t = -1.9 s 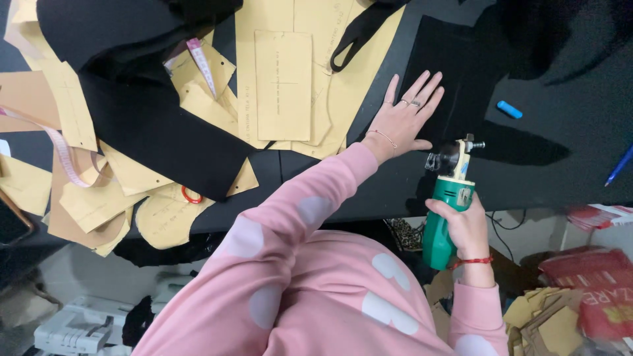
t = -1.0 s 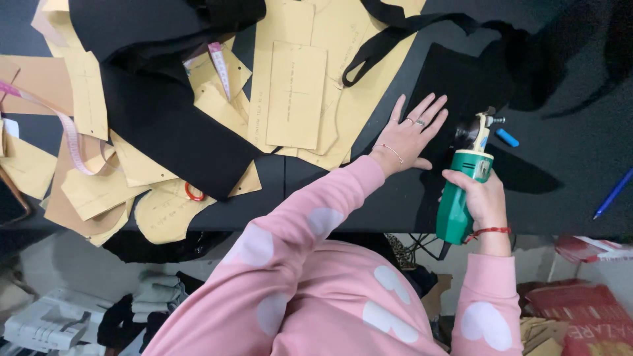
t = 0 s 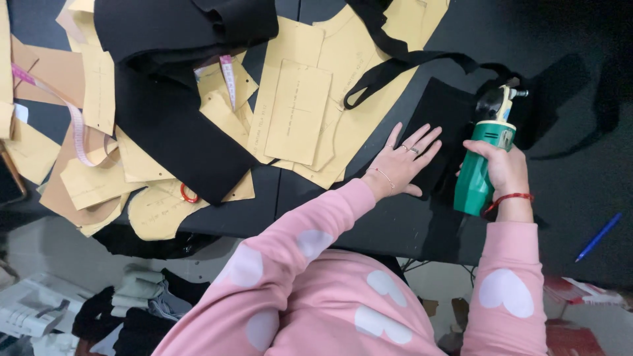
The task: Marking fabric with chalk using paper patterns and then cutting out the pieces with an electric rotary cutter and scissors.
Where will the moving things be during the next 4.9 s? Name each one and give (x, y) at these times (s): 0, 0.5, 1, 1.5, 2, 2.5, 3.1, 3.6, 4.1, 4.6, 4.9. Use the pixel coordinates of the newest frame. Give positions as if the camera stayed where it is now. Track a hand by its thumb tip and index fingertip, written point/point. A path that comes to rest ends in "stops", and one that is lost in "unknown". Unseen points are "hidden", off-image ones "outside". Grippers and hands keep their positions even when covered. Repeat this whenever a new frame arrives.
green electric rotary cutter: (491, 146) (526, 130) (522, 117) (501, 96) (473, 80) (586, 220) (564, 208) hidden hidden hidden hidden
small rectangular black fabric piece: (441, 153) (441, 153) (441, 153) (441, 153) (441, 153) (455, 139) (398, 155) (100, 174) (85, 193) (128, 192) (123, 192)
red-handled scissors: (189, 192) (189, 192) (189, 192) (189, 192) (189, 192) (189, 192) (189, 192) (189, 192) (189, 192) (180, 182) (208, 180)
left hand: (417, 196)/(439, 141) (436, 145)/(453, 122) (438, 149)/(458, 126) (440, 144)/(456, 123) (438, 143)/(456, 123) (432, 138)/(434, 110) (397, 141)/(391, 133) (104, 178)/(112, 164) (82, 202)/(93, 185) (139, 199)/(145, 202) (135, 196)/(137, 191)
right hand: (469, 144)/(476, 141) (525, 154)/(522, 122) (526, 144)/(518, 108) (508, 124)/(500, 90) (480, 114)/(479, 79) (553, 225)/(596, 225) (529, 216)/(573, 218) (203, 227)/(188, 219) (230, 159)/(197, 136) (161, 191)/(158, 179) (201, 199)/(189, 173)

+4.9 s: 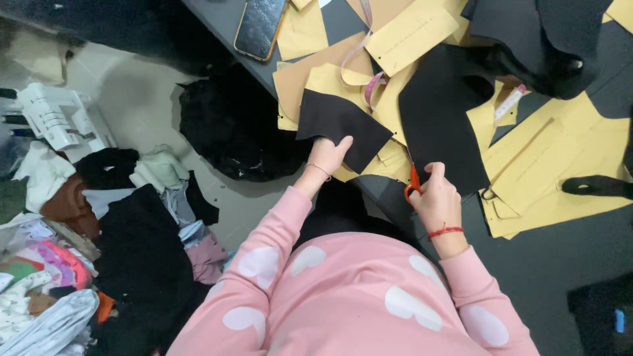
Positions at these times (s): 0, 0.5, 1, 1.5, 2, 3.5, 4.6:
small rectangular black fabric piece: (341, 127) (371, 107) (387, 109) (407, 115) (432, 131) (531, 40) (531, 40)
red-handled scissors: (413, 178) (444, 210) (429, 207) (447, 189) (474, 187) (554, 283) (553, 328)
blue chalk: (620, 320) (620, 320) (620, 320) (620, 320) (620, 320) (620, 320) outside
long black fabric panel: (440, 121) (440, 121) (440, 121) (440, 121) (440, 121) (445, 166) (578, 253)
left hand: (351, 139)/(343, 132) (374, 116)/(380, 108) (392, 120)/(401, 114) (413, 128)/(414, 101) (434, 144)/(437, 111) (497, 103)/(508, 70) outside
right hand: (414, 193)/(428, 170) (431, 237)/(426, 227) (472, 241)/(411, 228) (453, 220)/(428, 212) (517, 236)/(443, 202) (530, 285)/(542, 283) outside

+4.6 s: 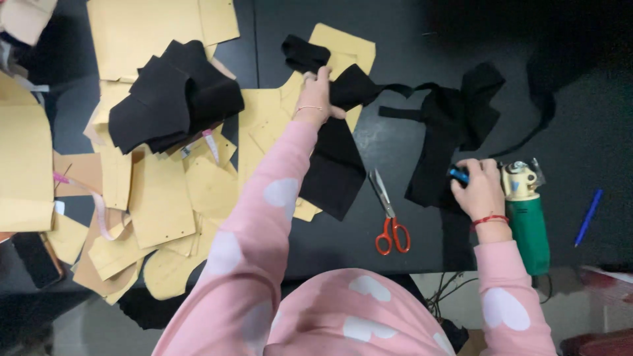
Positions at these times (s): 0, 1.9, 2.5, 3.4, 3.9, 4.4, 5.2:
black fabric scraps: (450, 129) (242, 269) outside (182, 334) (178, 344) hidden hidden
black plastic garbage bag: (153, 309) (153, 309) (153, 309) (153, 331) (170, 336) outside (156, 351)
left hand: (341, 116)/(329, 71) (202, 342)/(201, 278) outside outside outside outside outside
right hand: (456, 179)/(463, 164) (302, 290)/(289, 272) outside (196, 350)/(182, 332) (183, 324)/(183, 327) (174, 322)/(167, 323) (161, 299)/(158, 295)

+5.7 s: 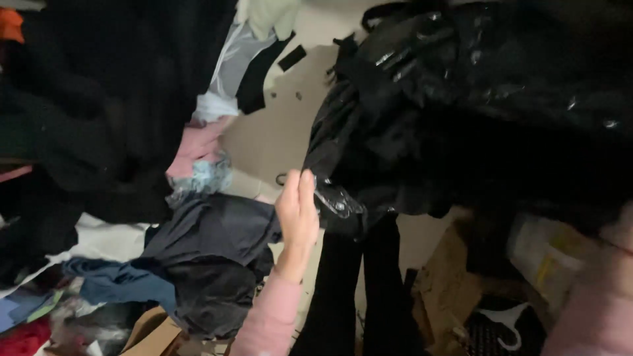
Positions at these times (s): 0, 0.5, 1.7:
black plastic garbage bag: (460, 119) (522, 191) (483, 224)
left hand: (304, 171)/(304, 182) (335, 187)/(330, 184) (324, 201)/(338, 158)

